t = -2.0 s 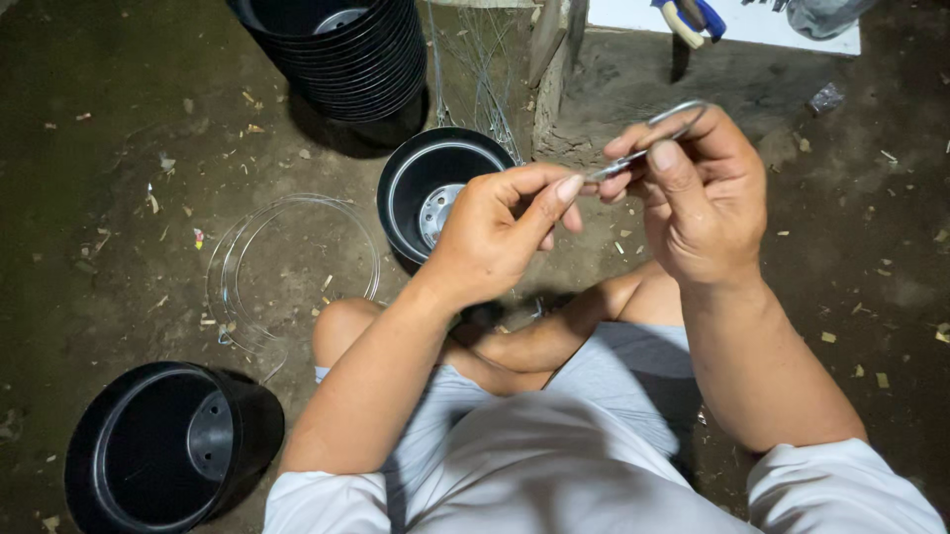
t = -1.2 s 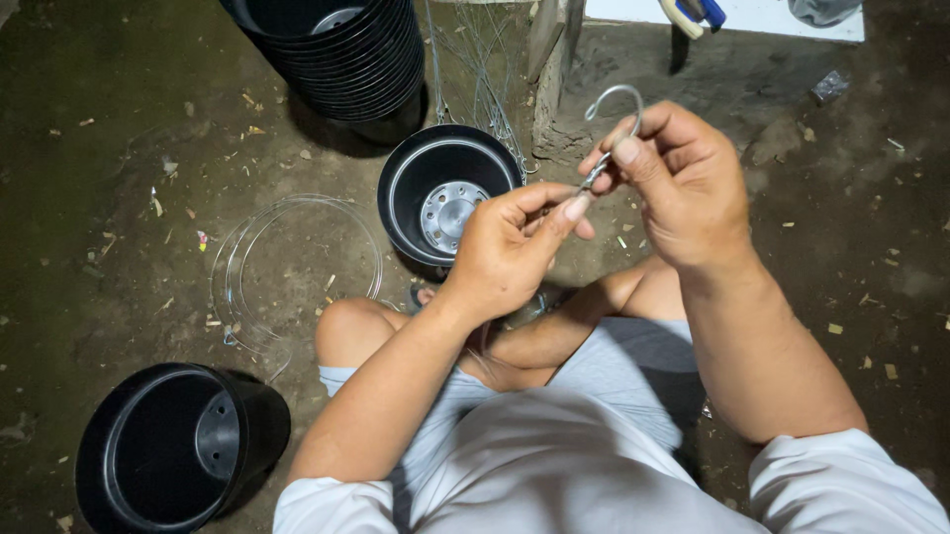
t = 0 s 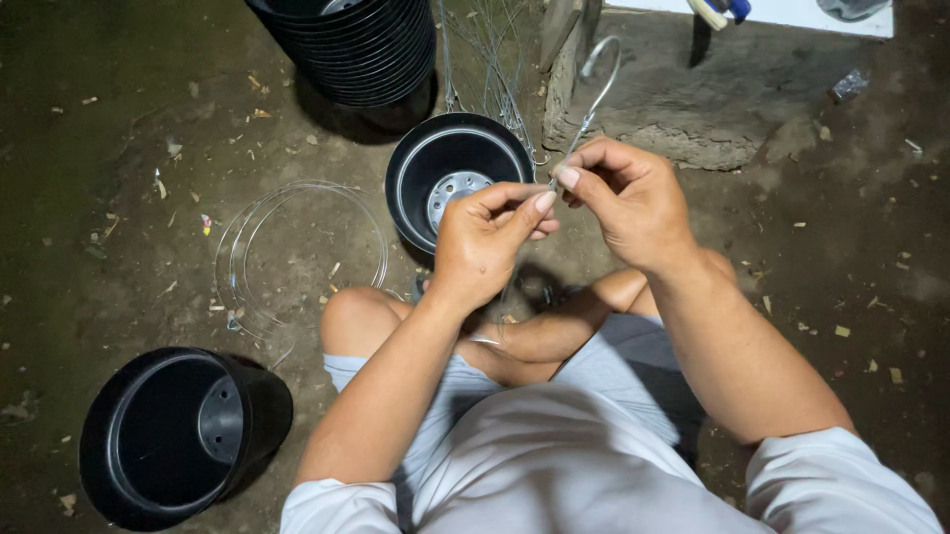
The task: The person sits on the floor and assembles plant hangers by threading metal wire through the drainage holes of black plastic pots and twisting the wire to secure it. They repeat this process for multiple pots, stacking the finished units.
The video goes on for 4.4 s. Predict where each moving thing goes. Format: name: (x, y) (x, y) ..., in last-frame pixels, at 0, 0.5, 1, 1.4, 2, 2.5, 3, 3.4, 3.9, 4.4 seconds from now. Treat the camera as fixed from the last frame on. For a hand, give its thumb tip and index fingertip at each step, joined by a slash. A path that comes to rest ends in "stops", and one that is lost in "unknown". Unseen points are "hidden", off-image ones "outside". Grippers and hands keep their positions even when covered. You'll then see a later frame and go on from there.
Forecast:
wire hanger with hook: (557, 178) (545, 186) (539, 189) (541, 195) (538, 193) (534, 198) (543, 184) (577, 139) (543, 153) (524, 164)
left hand: (542, 200)/(551, 191) (524, 202)/(528, 201) (527, 211)/(527, 212) (531, 219)/(527, 219) (523, 215)/(517, 217) (517, 223)/(509, 220) (498, 240)/(492, 233) (460, 265)/(467, 263) (468, 251)/(482, 245) (501, 273)/(512, 271)
right hand: (565, 174)/(562, 173) (560, 178)/(560, 184) (555, 176)/(555, 180) (556, 181)/(556, 186) (563, 183)/(558, 191) (561, 190)/(554, 196) (587, 167)/(583, 165) (691, 91)/(687, 93) (639, 109)/(638, 98) (614, 123)/(617, 107)

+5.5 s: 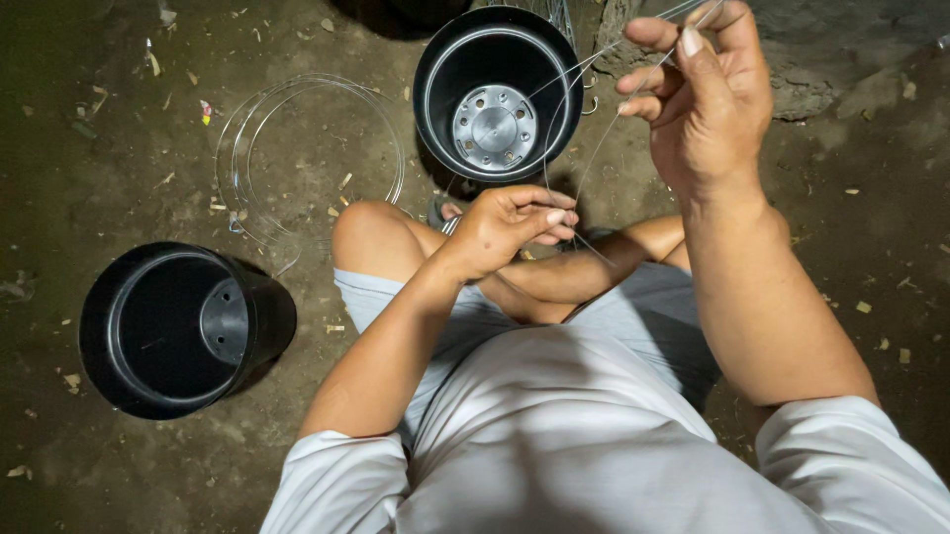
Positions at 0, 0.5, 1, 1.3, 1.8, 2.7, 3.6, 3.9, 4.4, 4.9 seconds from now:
wire hanger with hook: (601, 62) (593, 72) (594, 73) (592, 75) (602, 69) (582, 58) (571, 91) (567, 94) (529, 93) (432, 59)
left hand: (556, 215)/(569, 206) (554, 201)/(568, 190) (563, 204)/(571, 190) (554, 196)/(565, 185) (528, 199)/(540, 177) (547, 100)/(557, 102) (562, 115)/(561, 102) (556, 117)/(563, 94) (520, 118)/(526, 73) (346, 21)/(364, 12)
right hand: (693, 34)/(693, 30) (713, 28)/(712, 8) (714, 25)/(709, 11) (722, 28)/(717, 17) (721, 27)/(719, 23) (624, 93)/(602, 105) (602, 147)/(587, 148) (610, 142)/(590, 141) (586, 194)/(571, 145) (702, 153)/(693, 136)

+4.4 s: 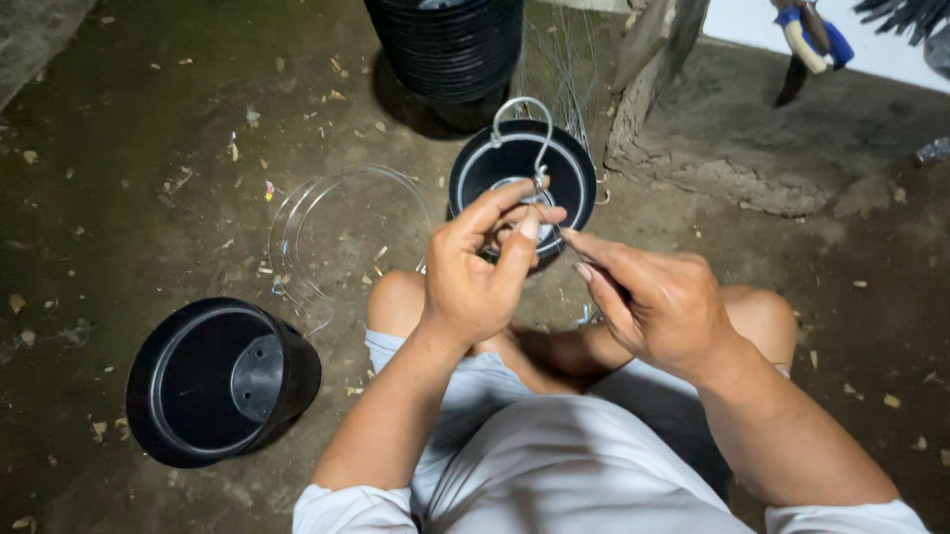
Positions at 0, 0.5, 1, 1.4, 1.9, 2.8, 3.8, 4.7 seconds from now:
wire hanger with hook: (540, 200) (470, 174) (472, 176) (485, 184) (490, 191) (449, 198) (473, 215) (576, 202)
left hand: (533, 216)/(538, 187) (415, 148)/(427, 143) (416, 143)/(424, 140) (455, 149)/(459, 147) (467, 162)/(466, 164) (419, 158)/(422, 161) (462, 185)/(451, 178) (541, 296)/(546, 275)
right hand: (583, 274)/(570, 237) (682, 253)/(673, 239) (693, 258)/(690, 249) (668, 265)/(667, 259) (659, 228)/(656, 225) (534, 361)/(529, 322) (532, 375)/(531, 375) (574, 343)/(571, 342)

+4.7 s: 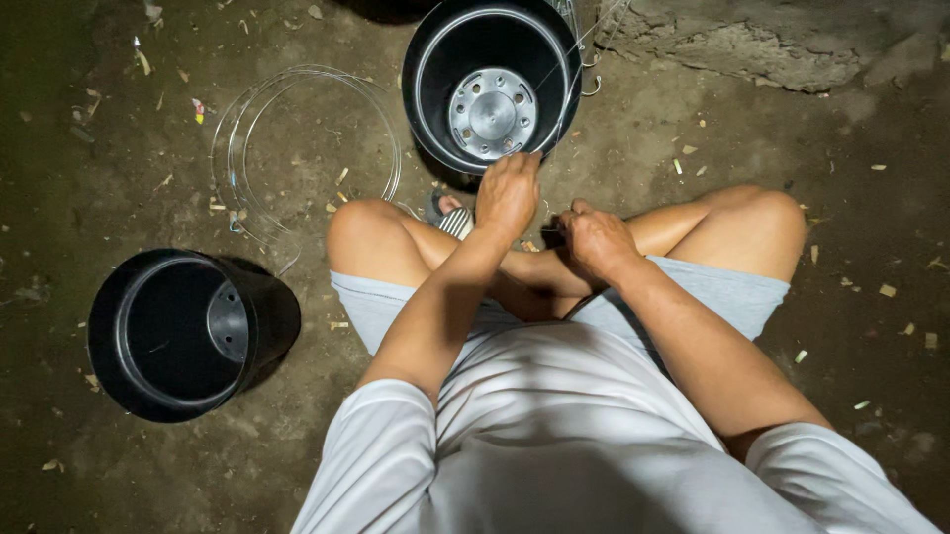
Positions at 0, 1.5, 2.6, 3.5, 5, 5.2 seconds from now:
wire hanger with hook: (572, 52) (521, 78) (528, 58) (508, 59) (566, 79) (581, 92)
black plastic pot: (491, 89) (423, 115) (417, 129) (416, 140) stops
left hand: (531, 180)/(536, 154) (485, 134)/(489, 124) (517, 135)/(519, 129) (505, 157)/(509, 155) (521, 185)/(518, 183) (518, 185)/(517, 184)
right hand: (571, 230)/(567, 229) (547, 130)/(553, 130) (529, 162)/(532, 150) (529, 186)/(527, 159) (528, 187)/(534, 169) (524, 191)/(536, 169)

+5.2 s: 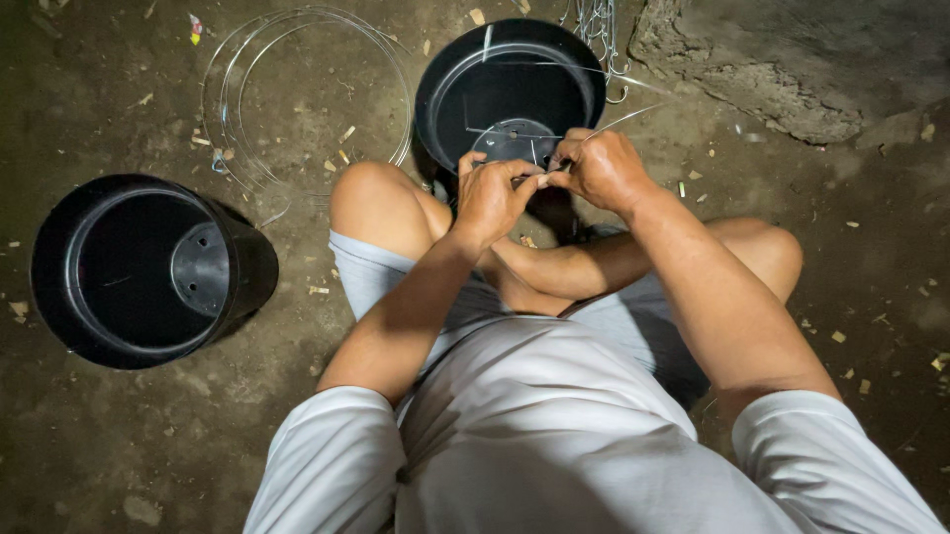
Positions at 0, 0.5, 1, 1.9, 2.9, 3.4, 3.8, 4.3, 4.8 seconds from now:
wire hanger with hook: (623, 98) (620, 90) (614, 88) (544, 40) (563, 45) (573, 49) (585, 50) (598, 51) (582, 46)
black plastic pot: (511, 107) (500, 108) (491, 104) (491, 107) (499, 99) (505, 96) (511, 96) (512, 100) (505, 99)
left hand: (544, 178)/(541, 176) (544, 180)/(540, 176) (543, 176)/(538, 163) (543, 169)/(541, 166) (543, 135)/(550, 121) (558, 126)/(549, 130) (560, 130)/(552, 134) (561, 136)/(555, 137) (551, 140)/(550, 139)
right hand: (544, 185)/(559, 166) (555, 184)/(563, 166) (568, 170)/(562, 147) (542, 133)/(547, 132) (555, 147)/(562, 141) (559, 152)/(565, 146) (564, 173)/(563, 167) (558, 158)/(572, 164) (546, 149)/(561, 153)

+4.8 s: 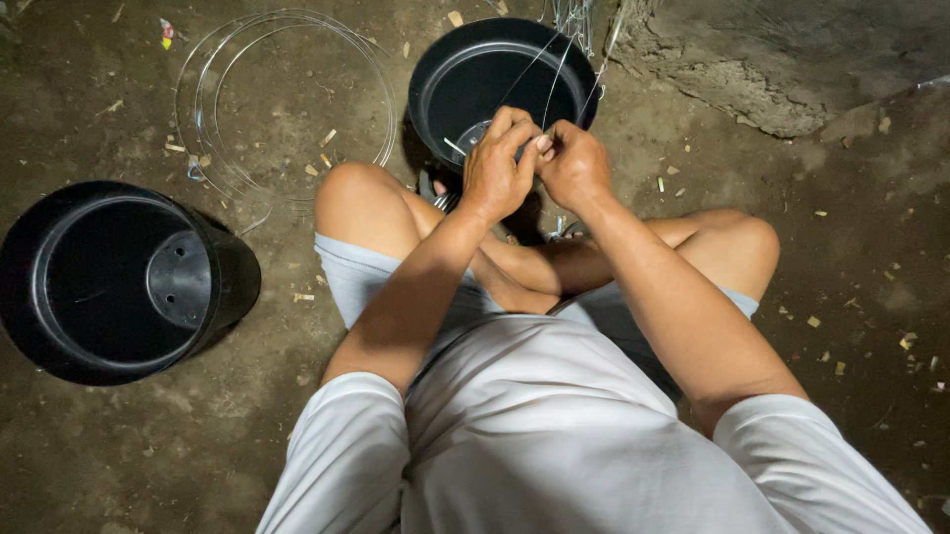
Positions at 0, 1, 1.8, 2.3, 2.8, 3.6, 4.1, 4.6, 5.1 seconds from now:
wire hanger with hook: (567, 47) (552, 81) (580, 38) (528, 63) (516, 83) (540, 74) (498, 20) (418, 80) (425, 108)
black plastic pot: (503, 99) (488, 125) (534, 146) (540, 136) (540, 136) (540, 136) (540, 136) (498, 144) (507, 141)
left hand: (540, 140)/(538, 140) (540, 136)/(534, 122) (594, 41)/(587, 32) (555, 62)/(539, 48) (544, 64)/(530, 49) (578, 54)/(558, 31) (618, 199)/(616, 178) (580, 157)/(574, 142) (609, 130)/(578, 109)
right hand: (532, 150)/(546, 154) (524, 207)/(518, 198) (545, 217)/(555, 209) (611, 104)/(612, 95) (633, 171)/(634, 164) (642, 187)/(631, 181) (668, 175)/(660, 171) (667, 165)/(665, 164) (650, 157)/(653, 160)

